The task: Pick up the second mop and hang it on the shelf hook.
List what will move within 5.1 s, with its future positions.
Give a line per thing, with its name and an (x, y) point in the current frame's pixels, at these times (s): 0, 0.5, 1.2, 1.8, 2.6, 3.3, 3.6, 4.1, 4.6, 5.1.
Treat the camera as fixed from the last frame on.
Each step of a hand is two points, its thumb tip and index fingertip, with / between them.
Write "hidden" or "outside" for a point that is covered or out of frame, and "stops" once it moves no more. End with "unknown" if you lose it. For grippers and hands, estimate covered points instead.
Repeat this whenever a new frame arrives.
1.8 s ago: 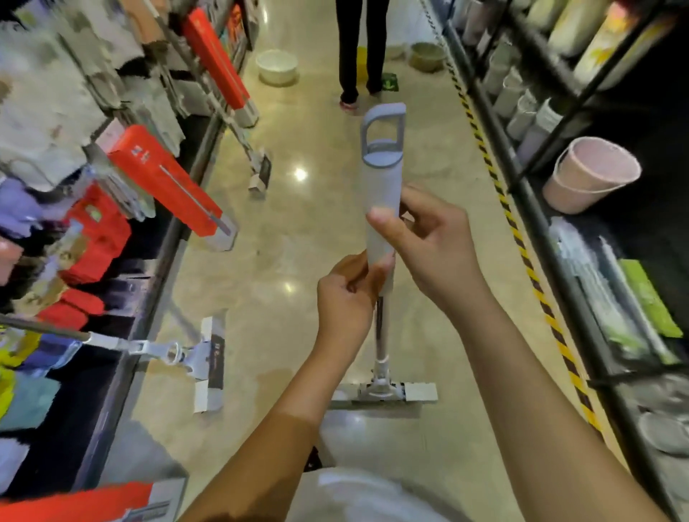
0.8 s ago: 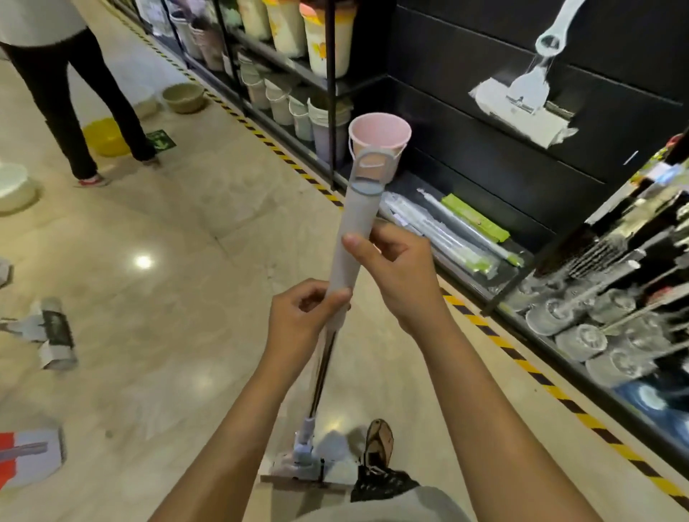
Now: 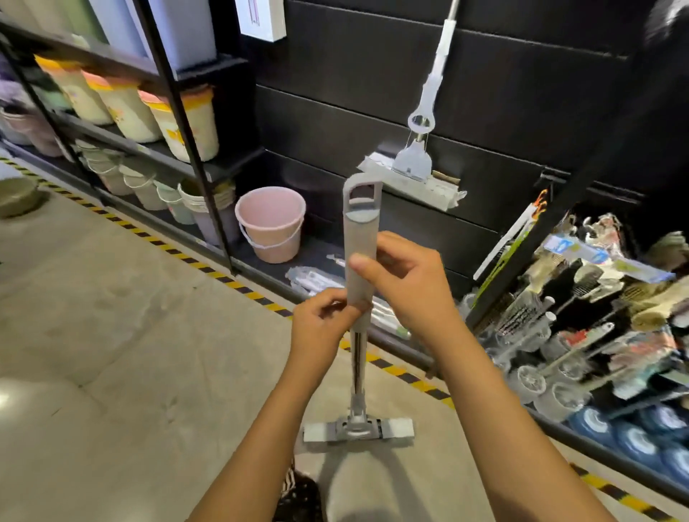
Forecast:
white sponge mop with steel pole: (358, 350) (323, 209) outside outside outside outside outside outside outside outside
left hand: (363, 304)/(367, 297) (348, 149)/(353, 165) outside outside outside outside outside outside outside outside
right hand: (349, 259)/(347, 238) (346, 89)/(345, 95) outside outside outside outside outside outside outside outside

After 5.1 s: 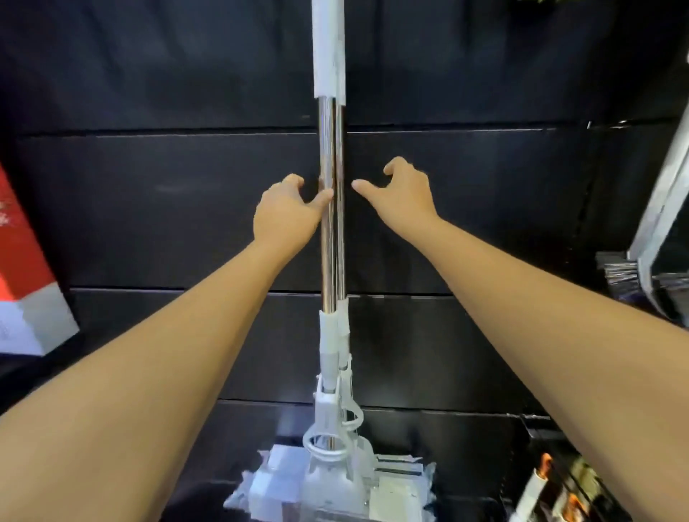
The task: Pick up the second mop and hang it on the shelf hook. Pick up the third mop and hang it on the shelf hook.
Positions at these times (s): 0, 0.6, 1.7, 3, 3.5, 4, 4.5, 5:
white sponge mop with steel pole: (327, 274) outside stops
left hand: (331, 187)/(303, 181) outside unknown
right hand: (356, 179)/(384, 169) outside unknown

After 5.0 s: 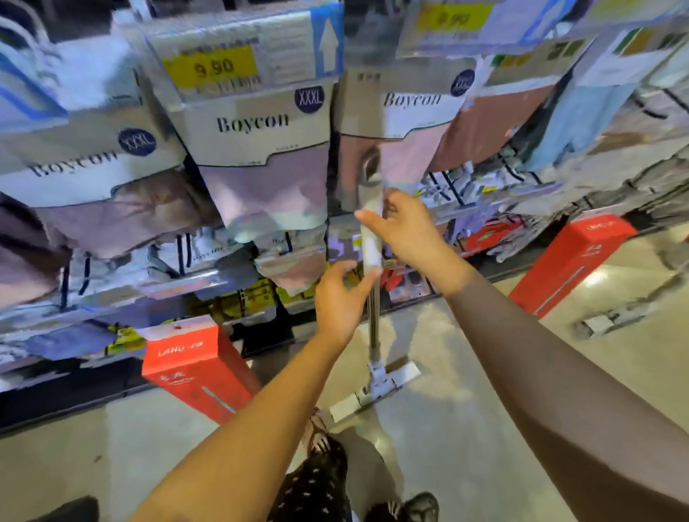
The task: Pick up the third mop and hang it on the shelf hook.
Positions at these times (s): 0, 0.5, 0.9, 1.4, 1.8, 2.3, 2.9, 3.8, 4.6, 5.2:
white sponge mop with steel pole: (374, 307) (399, 340) (461, 393) (583, 466) outside outside outside hidden hidden hidden
left hand: (376, 270)/(357, 266) (446, 332)/(443, 328) (675, 486)/(654, 490) outside outside outside unknown
right hand: (355, 211)/(368, 215) (436, 308)/(455, 306) outside outside outside unknown

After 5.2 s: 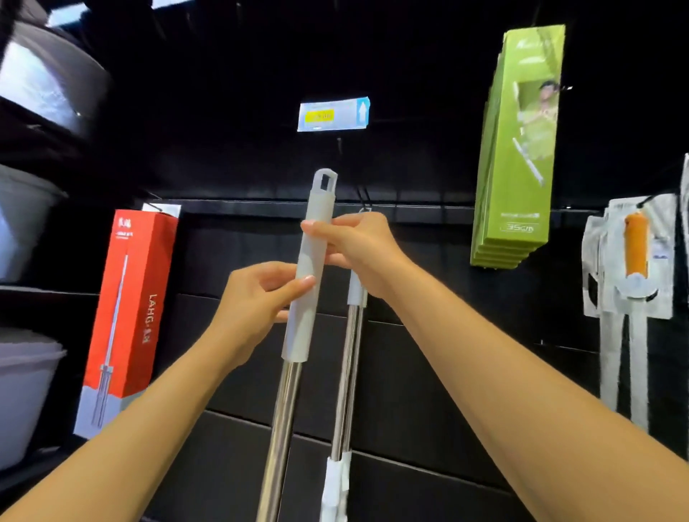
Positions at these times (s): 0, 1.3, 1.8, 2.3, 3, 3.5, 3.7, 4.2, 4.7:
white sponge mop with steel pole: (289, 387) (324, 307) (340, 313) (343, 316) (331, 463) stops
left hand: (310, 276)/(313, 270) (341, 244)/(351, 248) (351, 259)/(355, 258) (352, 262)/(340, 246) (349, 353)/(324, 322) outside outside unknown
right hand: (304, 228)/(316, 232) (345, 210)/(356, 229) (354, 230)/(366, 236) (354, 231)/(366, 244) (371, 366)/(400, 359) outside outside outside unknown

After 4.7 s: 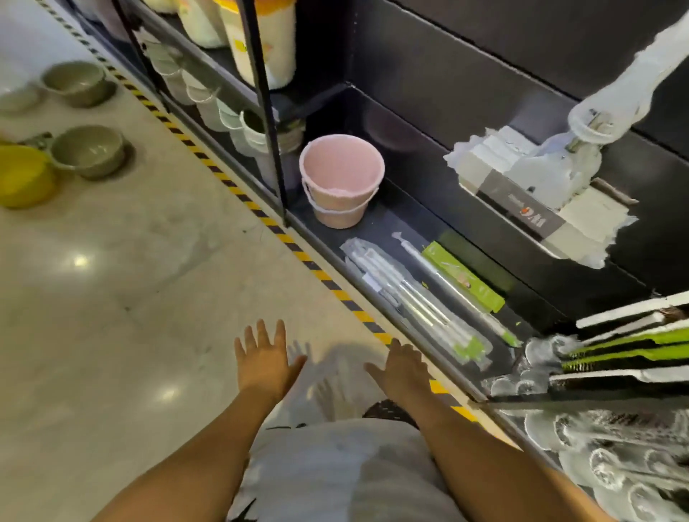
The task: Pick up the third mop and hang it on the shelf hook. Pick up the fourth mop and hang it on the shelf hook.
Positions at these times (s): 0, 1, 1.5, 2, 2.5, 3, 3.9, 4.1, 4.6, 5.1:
left hand: (304, 349)/(277, 316) (16, 511)/outside outside outside outside outside outside unknown
right hand: (365, 360)/(396, 338) (63, 410)/(67, 369) outside outside outside outside unknown

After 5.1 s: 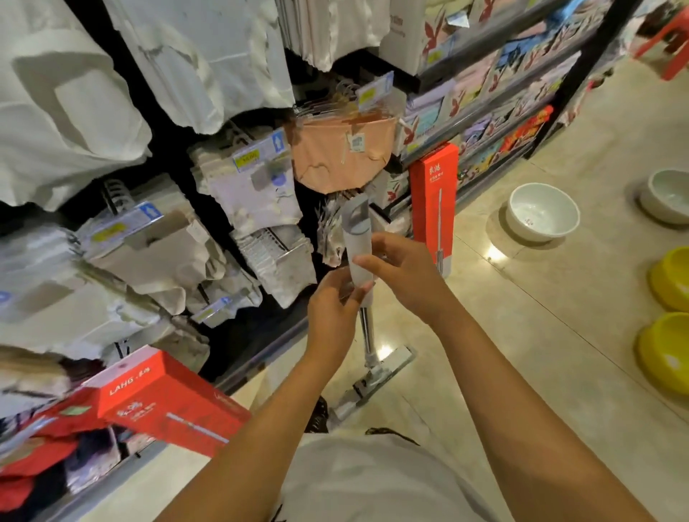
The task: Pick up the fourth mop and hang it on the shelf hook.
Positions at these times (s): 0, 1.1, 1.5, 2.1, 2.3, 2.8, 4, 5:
white sponge mop with steel pole: (366, 321) outside outside hidden hidden hidden hidden hidden
left hand: (364, 281)/(360, 269) outside unknown

